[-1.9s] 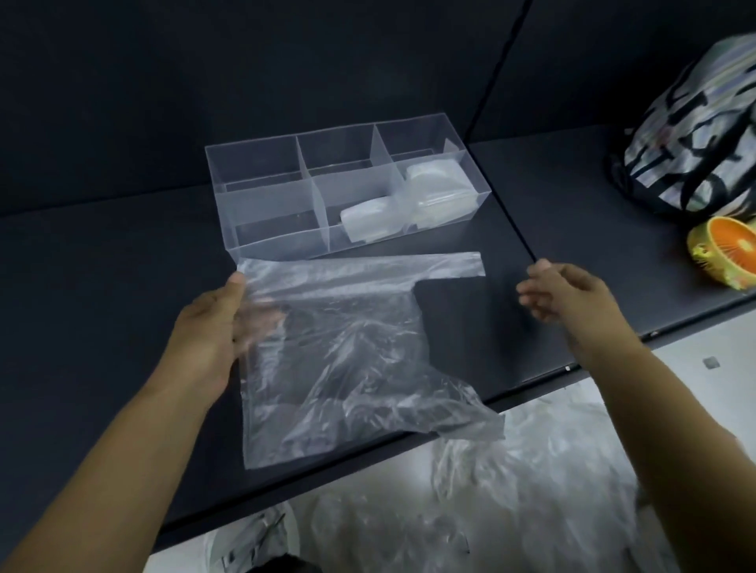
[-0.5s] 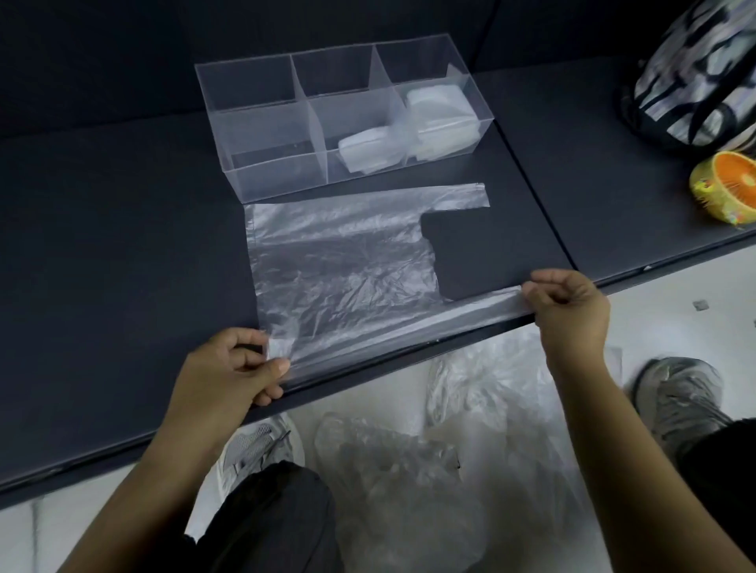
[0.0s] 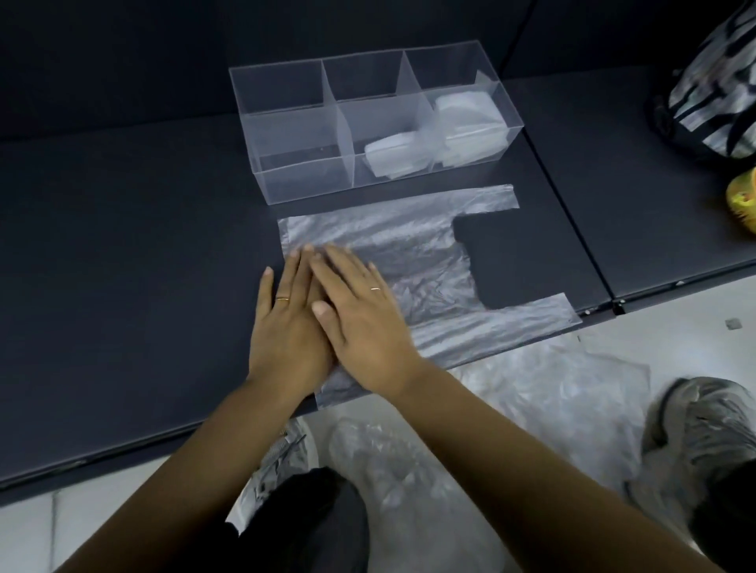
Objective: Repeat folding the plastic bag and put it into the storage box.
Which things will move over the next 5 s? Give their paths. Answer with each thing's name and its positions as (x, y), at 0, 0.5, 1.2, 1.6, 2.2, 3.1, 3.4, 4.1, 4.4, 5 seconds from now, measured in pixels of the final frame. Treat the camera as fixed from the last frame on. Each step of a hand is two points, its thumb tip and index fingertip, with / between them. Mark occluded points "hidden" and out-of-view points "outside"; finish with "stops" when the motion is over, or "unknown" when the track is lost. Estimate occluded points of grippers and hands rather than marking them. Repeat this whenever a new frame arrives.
clear plastic bag: (399, 287) (372, 299) (382, 290) (369, 298) (382, 266) (372, 270) (384, 267) (377, 261) (372, 257) (372, 257)
left hand: (338, 304)/(314, 247) (345, 271)/(311, 223) (351, 421)/(359, 355) (330, 365)/(328, 364) (290, 236)/(288, 246) (366, 305)/(324, 243) (380, 327)/(357, 260) (356, 305)/(365, 290) (289, 272)/(296, 270) (278, 259)/(277, 243)
right hand: (316, 300)/(319, 257) (386, 244)/(401, 199) (383, 384)/(388, 305) (474, 346)/(480, 355) (500, 219)/(509, 237) (406, 260)/(420, 214) (449, 300)/(452, 278) (400, 312)/(390, 276) (429, 244)/(430, 255) (414, 218)/(434, 237)

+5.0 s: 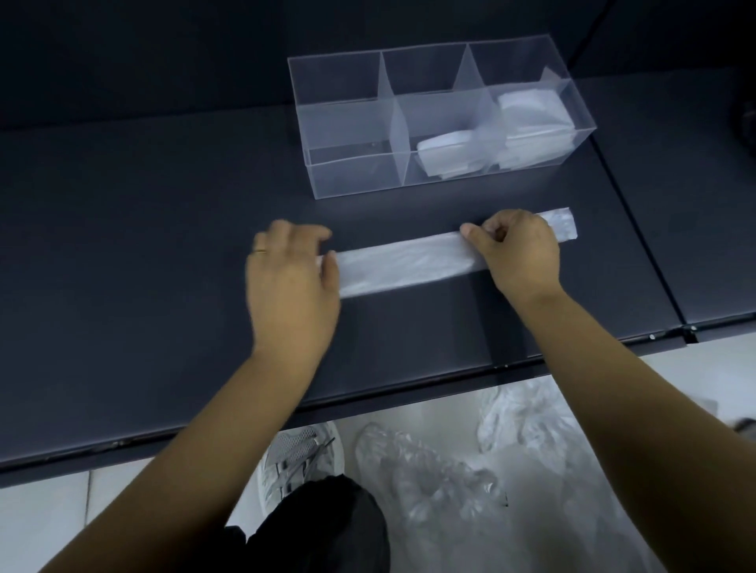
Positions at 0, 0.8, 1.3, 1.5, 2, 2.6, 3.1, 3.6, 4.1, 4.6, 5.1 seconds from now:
clear plastic bag: (419, 260) (438, 255) (455, 265) (471, 294) (459, 275) (439, 281) (444, 275) (442, 266) (439, 263) (437, 264) (430, 258)
left hand: (324, 256)/(324, 239) (407, 304)/(371, 241) (405, 298)/(385, 237) (458, 308)/(442, 232) (530, 300)/(527, 321) (391, 218)/(398, 221) (468, 328)/(468, 301) (437, 251)/(446, 269) (435, 277)/(428, 234) (446, 286)/(416, 222) (433, 266)/(404, 216)
right hand: (465, 221)/(486, 243) (548, 228)/(547, 200) (582, 265)/(587, 265) (596, 349)/(591, 339) (643, 246)/(577, 257) (478, 305)/(484, 300) (492, 278)/(491, 287) (464, 278)/(466, 273) (460, 253)/(459, 265) (467, 269)/(480, 260) (441, 262)/(453, 250)

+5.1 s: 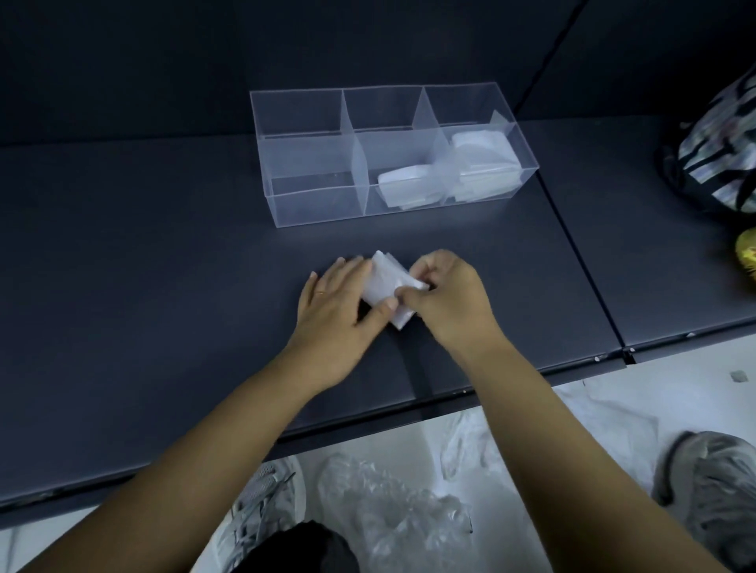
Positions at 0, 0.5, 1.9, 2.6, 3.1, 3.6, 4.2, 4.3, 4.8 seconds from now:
clear plastic bag: (390, 287) (399, 197) (399, 176) stops
clear plastic bag: (396, 514) (396, 514) outside (477, 392) (367, 336) (350, 333) (302, 341) (300, 337) (351, 291)
left hand: (391, 296)/(364, 246) (374, 179)/(367, 180) (426, 354)/(407, 298) (412, 275)/(427, 294) (299, 243)/(322, 259) (308, 200)/(297, 186) (339, 191)/(330, 212) (328, 171)/(328, 202) (254, 164)/(261, 193)
right hand: (400, 291)/(411, 280) (411, 181)/(424, 189) (419, 537)/(431, 513) (521, 270)/(505, 281) (523, 244)/(463, 260) (437, 242)/(438, 251) (322, 365)/(346, 316) (330, 345)/(341, 338) (526, 266)/(532, 268)

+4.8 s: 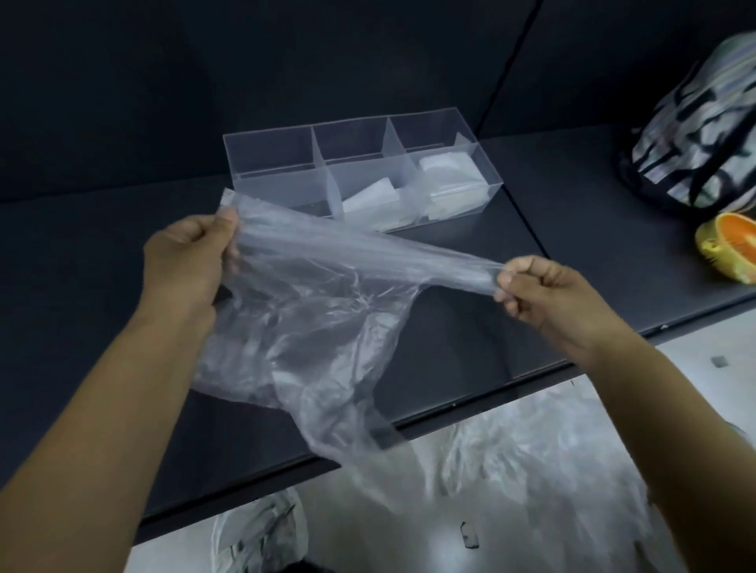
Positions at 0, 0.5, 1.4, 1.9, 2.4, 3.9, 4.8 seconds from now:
clear plastic bag: (331, 319) (370, 329) (367, 335) (374, 335) (369, 343) (338, 328) (343, 331)
left hand: (229, 204)/(238, 231) (254, 263)/(266, 279) (293, 410)/(272, 392) (318, 369)/(296, 314) (326, 401)/(301, 340) (245, 314)/(232, 294) (313, 363)/(261, 301)
right hand: (497, 278)/(503, 279) (543, 243)/(511, 264) (542, 353)/(542, 357) (319, 360)/(330, 311) (532, 317)/(563, 288) (453, 277)/(468, 291) (424, 303)/(444, 257)

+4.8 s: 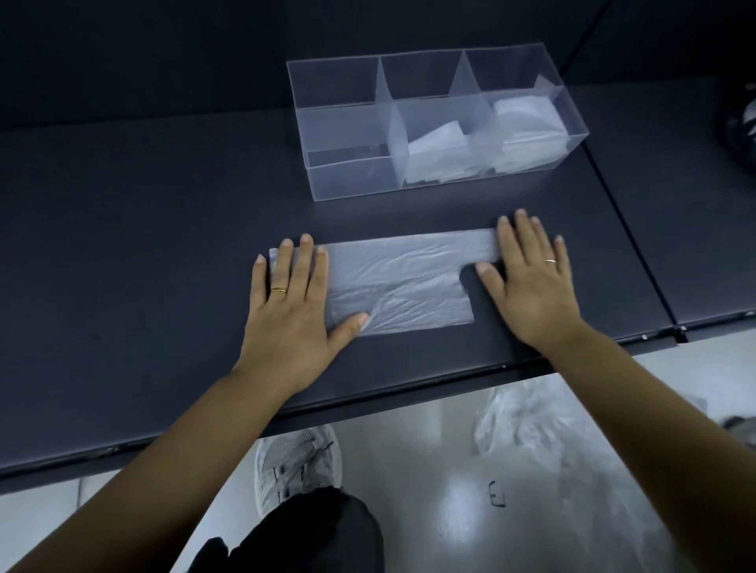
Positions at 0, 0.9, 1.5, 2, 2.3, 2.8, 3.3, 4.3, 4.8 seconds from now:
clear plastic bag: (396, 281) (395, 285) (387, 269) (392, 272) (394, 267) (409, 265) (413, 268) (408, 257) (397, 276)
left hand: (367, 308)/(317, 242) (371, 332)/(388, 300) (284, 261)/(282, 255) (303, 278)/(284, 241) (390, 320)/(367, 261) (391, 322)/(371, 262) (392, 322)/(378, 259) (413, 234)/(434, 231) (357, 224)/(363, 210)
right hand: (482, 260)/(508, 214) (414, 356)/(411, 283) (441, 248)/(444, 272) (428, 244)/(436, 251) (430, 244)/(444, 236) (491, 269)/(513, 225) (526, 256)/(530, 260) (447, 276)/(445, 274) (441, 290)/(445, 273)

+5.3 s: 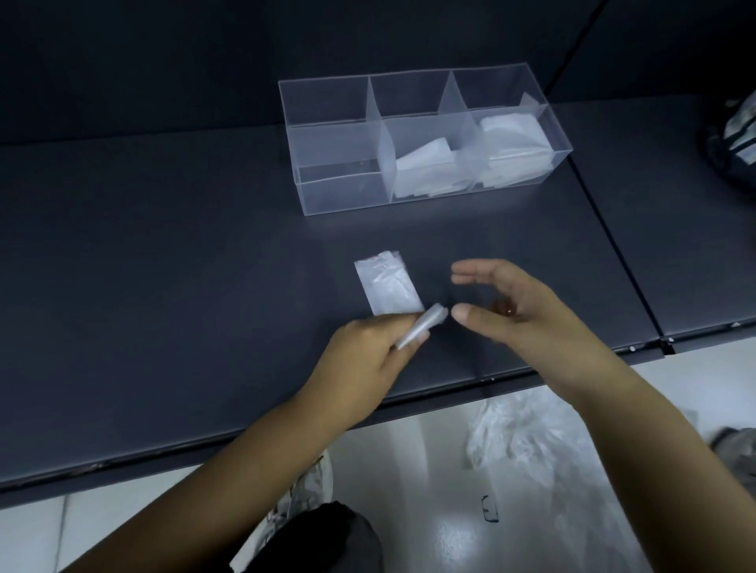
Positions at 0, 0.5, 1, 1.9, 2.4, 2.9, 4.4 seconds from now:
clear plastic bag: (396, 295) (396, 293) (395, 287) (382, 284) (416, 198) (425, 162) (426, 159)
left hand: (431, 329)/(440, 324) (384, 264)/(388, 262) (401, 304)/(386, 253) (404, 305)/(339, 249) (389, 194)/(388, 161) (379, 228)/(359, 162) (484, 239)/(500, 275)
right hand: (452, 309)/(450, 270) (413, 294)/(417, 300) (400, 292)/(414, 295) (401, 286)/(411, 273) (442, 187)/(447, 193) (460, 149)/(468, 148) outside

